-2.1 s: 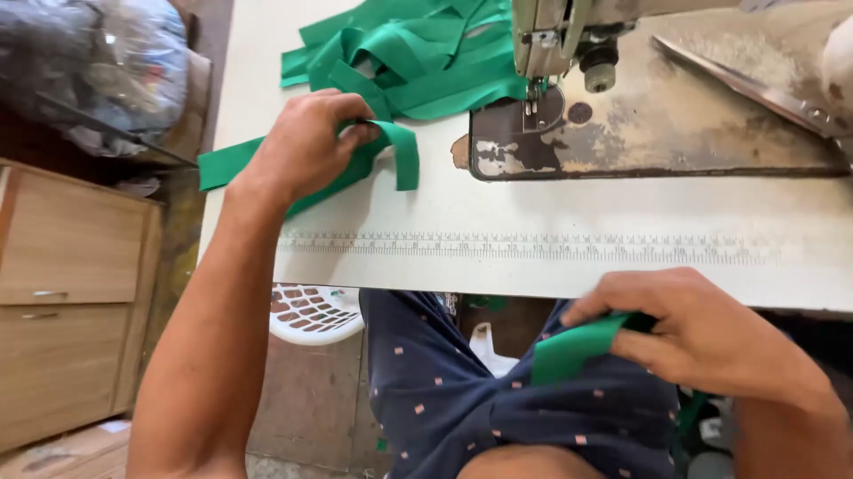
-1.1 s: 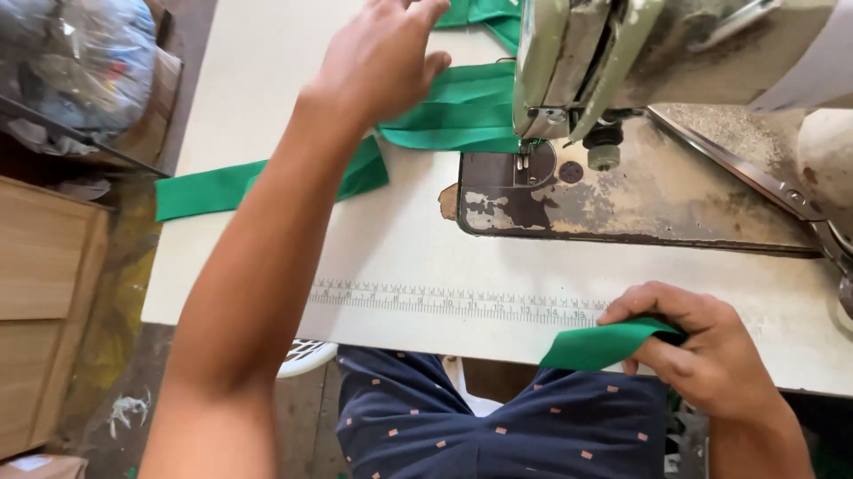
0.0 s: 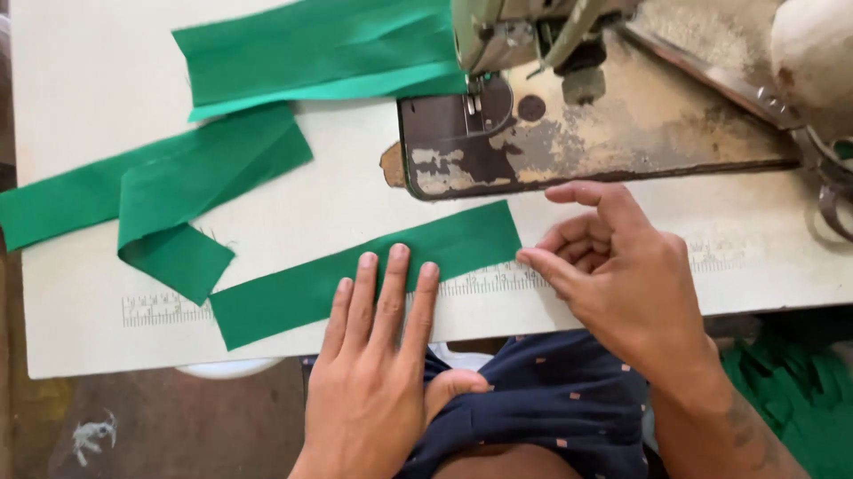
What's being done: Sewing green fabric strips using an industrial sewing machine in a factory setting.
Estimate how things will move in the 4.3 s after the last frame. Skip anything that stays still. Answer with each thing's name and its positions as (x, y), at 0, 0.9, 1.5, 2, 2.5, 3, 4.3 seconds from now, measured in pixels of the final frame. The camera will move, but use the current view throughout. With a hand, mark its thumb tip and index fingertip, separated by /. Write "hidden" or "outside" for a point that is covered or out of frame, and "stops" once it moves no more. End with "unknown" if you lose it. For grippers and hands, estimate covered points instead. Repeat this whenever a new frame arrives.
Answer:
green fabric strip: (367, 275) (400, 261) (376, 263) (380, 265) (381, 265) (373, 264) (362, 266)
left hand: (493, 383)/(431, 267) (473, 293)/(493, 245) (492, 199)/(513, 204) (505, 209)/(555, 187) (493, 193)/(515, 212) (482, 206)/(509, 219) (461, 276)/(488, 251)
right hand: (523, 257)/(551, 199) (728, 336)/(713, 349) (538, 263)/(561, 230) (555, 266)/(585, 219) (536, 284)/(547, 245) (520, 298)/(523, 259) (535, 375)/(498, 261)

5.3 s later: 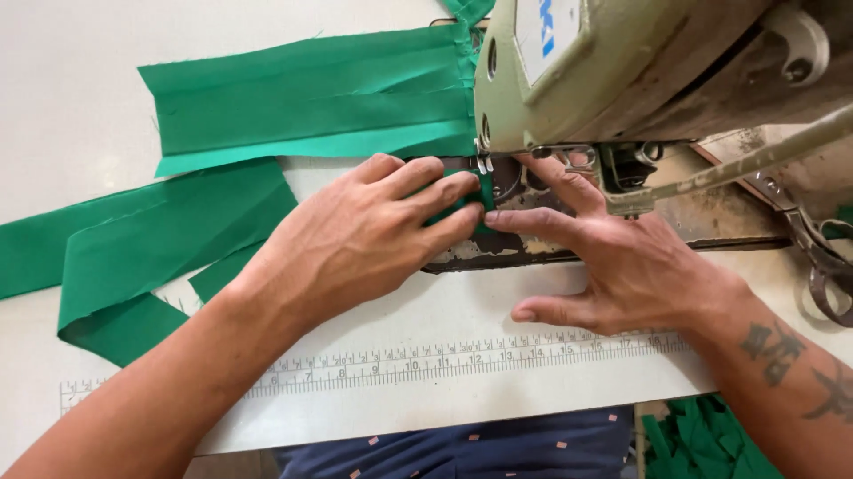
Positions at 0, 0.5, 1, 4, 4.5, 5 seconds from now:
green fabric strip: (346, 237) (346, 236) (336, 229) (329, 217) stops
green fabric strip: (147, 242) (147, 242) (147, 242) (171, 326) (370, 348) (378, 347)
left hand: (442, 221)/(471, 208) (439, 219)/(473, 197) (439, 225)/(466, 199) (242, 280)/(246, 274) (511, 315)/(561, 294) (527, 303)/(525, 321)
right hand: (522, 316)/(495, 219) (516, 304)/(496, 206) (496, 296)/(482, 212) unknown

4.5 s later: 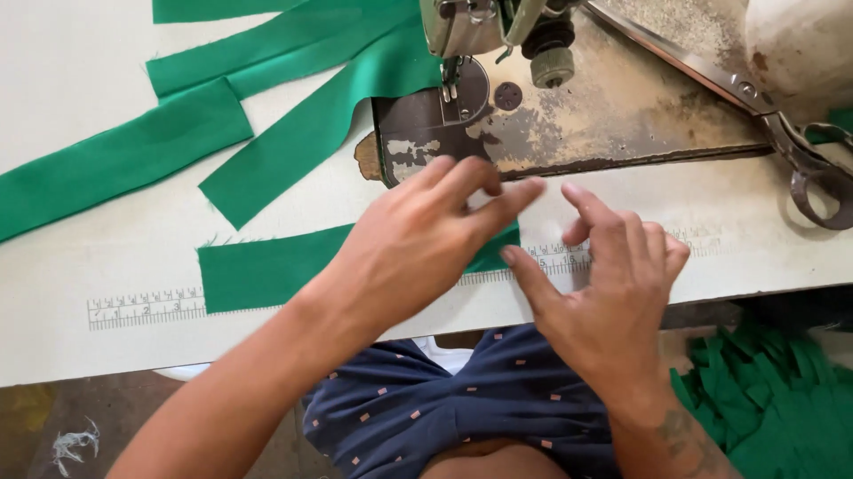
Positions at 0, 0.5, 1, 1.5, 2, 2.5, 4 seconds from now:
green fabric strip: (353, 263) (361, 261) (352, 266) (347, 266) (349, 260) (348, 260) (315, 163)
left hand: (482, 220)/(525, 192) (497, 207)/(493, 222) (464, 217)/(488, 211) (461, 217)/(476, 211) (462, 260)/(480, 237) (461, 271)/(484, 243) (413, 144)/(437, 113)
right hand: (511, 253)/(569, 194) (511, 251)/(527, 241) (496, 332)/(501, 255) (515, 373)/(494, 262) (517, 383)/(489, 254) (523, 388)/(484, 257) (480, 243)/(449, 131)

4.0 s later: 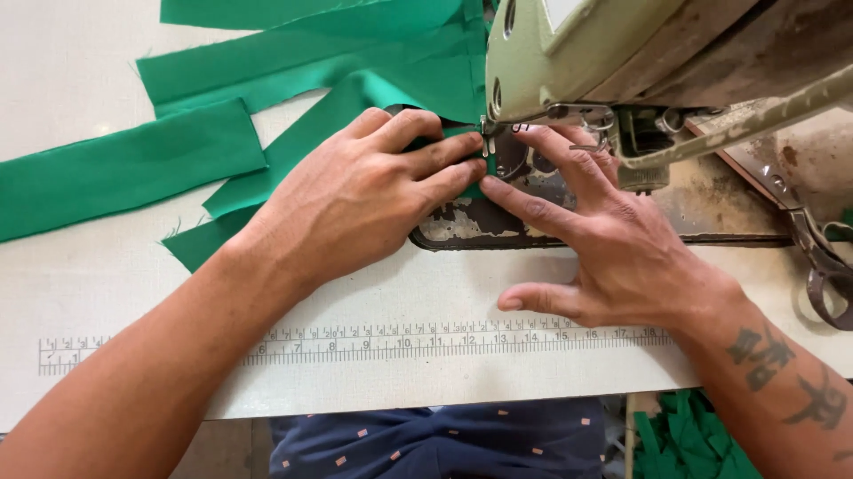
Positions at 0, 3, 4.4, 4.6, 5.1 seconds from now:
green fabric strip: (333, 200) (377, 199) stops
green fabric strip: hidden (174, 146) hidden (285, 347) (384, 319)
left hand: (446, 193)/(474, 163) (153, 125)/(144, 158) outside (380, 336)/(377, 329) (536, 306)/(579, 282)
right hand: (504, 306)/(486, 185) (675, 278)/(658, 296) (298, 382)/(279, 264) (511, 326)/(538, 264) (547, 330)/(643, 261)

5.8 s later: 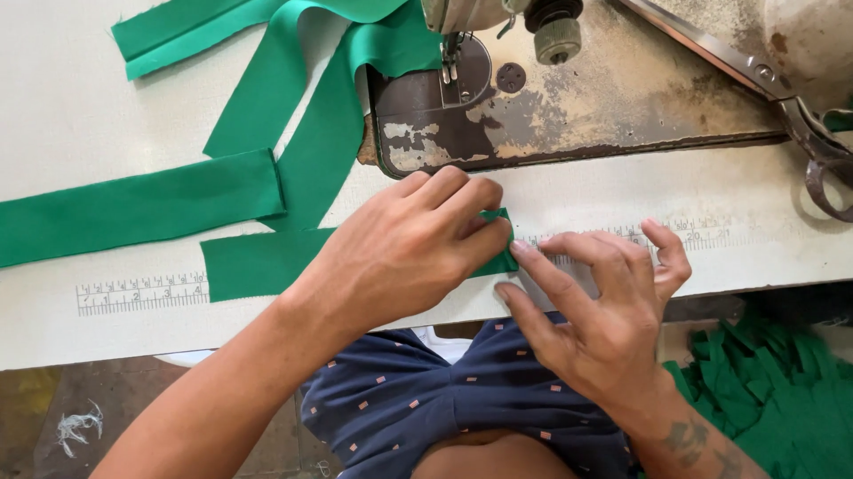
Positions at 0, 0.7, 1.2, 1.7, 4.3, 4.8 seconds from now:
green fabric strip: (353, 255) (345, 261) (345, 253) (341, 250) (367, 24) (376, 43)
stack of green fabric strips: (133, 208) (133, 208) (133, 208) (133, 208) (133, 208) (89, 241)
left hand: (488, 221)/(480, 233) (466, 264)/(486, 239) (467, 270)/(491, 241) (464, 269)/(485, 237) (401, 105)/(435, 66) (167, 215)/(148, 200)
right hand: (502, 276)/(516, 251) (501, 353)/(498, 257) (527, 375)/(496, 251) (528, 376)/(493, 242) unknown

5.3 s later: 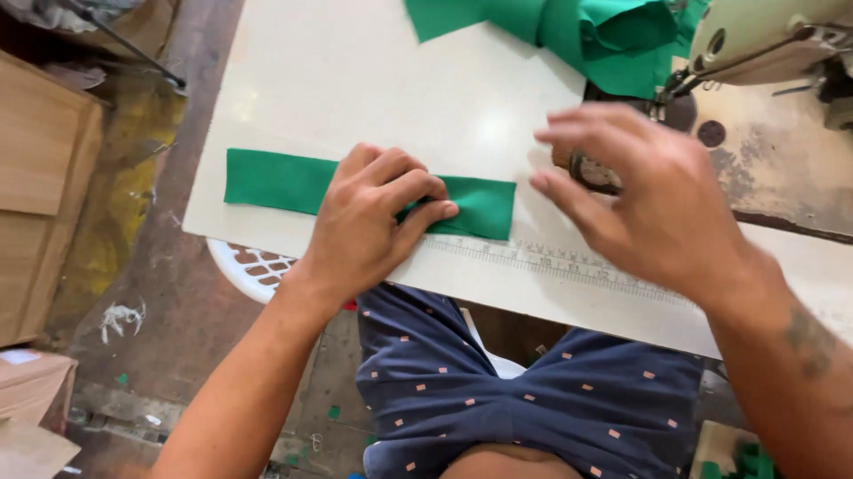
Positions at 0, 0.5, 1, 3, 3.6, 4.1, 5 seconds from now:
green fabric strip: (371, 193) (431, 201) (446, 218) hidden (559, 253) (566, 256) (546, 159)
stack of green fabric strips: (371, 196) (438, 204) (451, 224) (411, 132) stops
left hand: (458, 205)/(440, 200) (509, 202)/(488, 214) (520, 263)/(512, 242) unknown
right hand: (532, 176)/(539, 130) (519, 277)/(551, 230) (542, 238)/(552, 247) (514, 262)/(563, 157) (704, 282)/(771, 255) (692, 282)/(794, 250) (652, 268)/(668, 172)

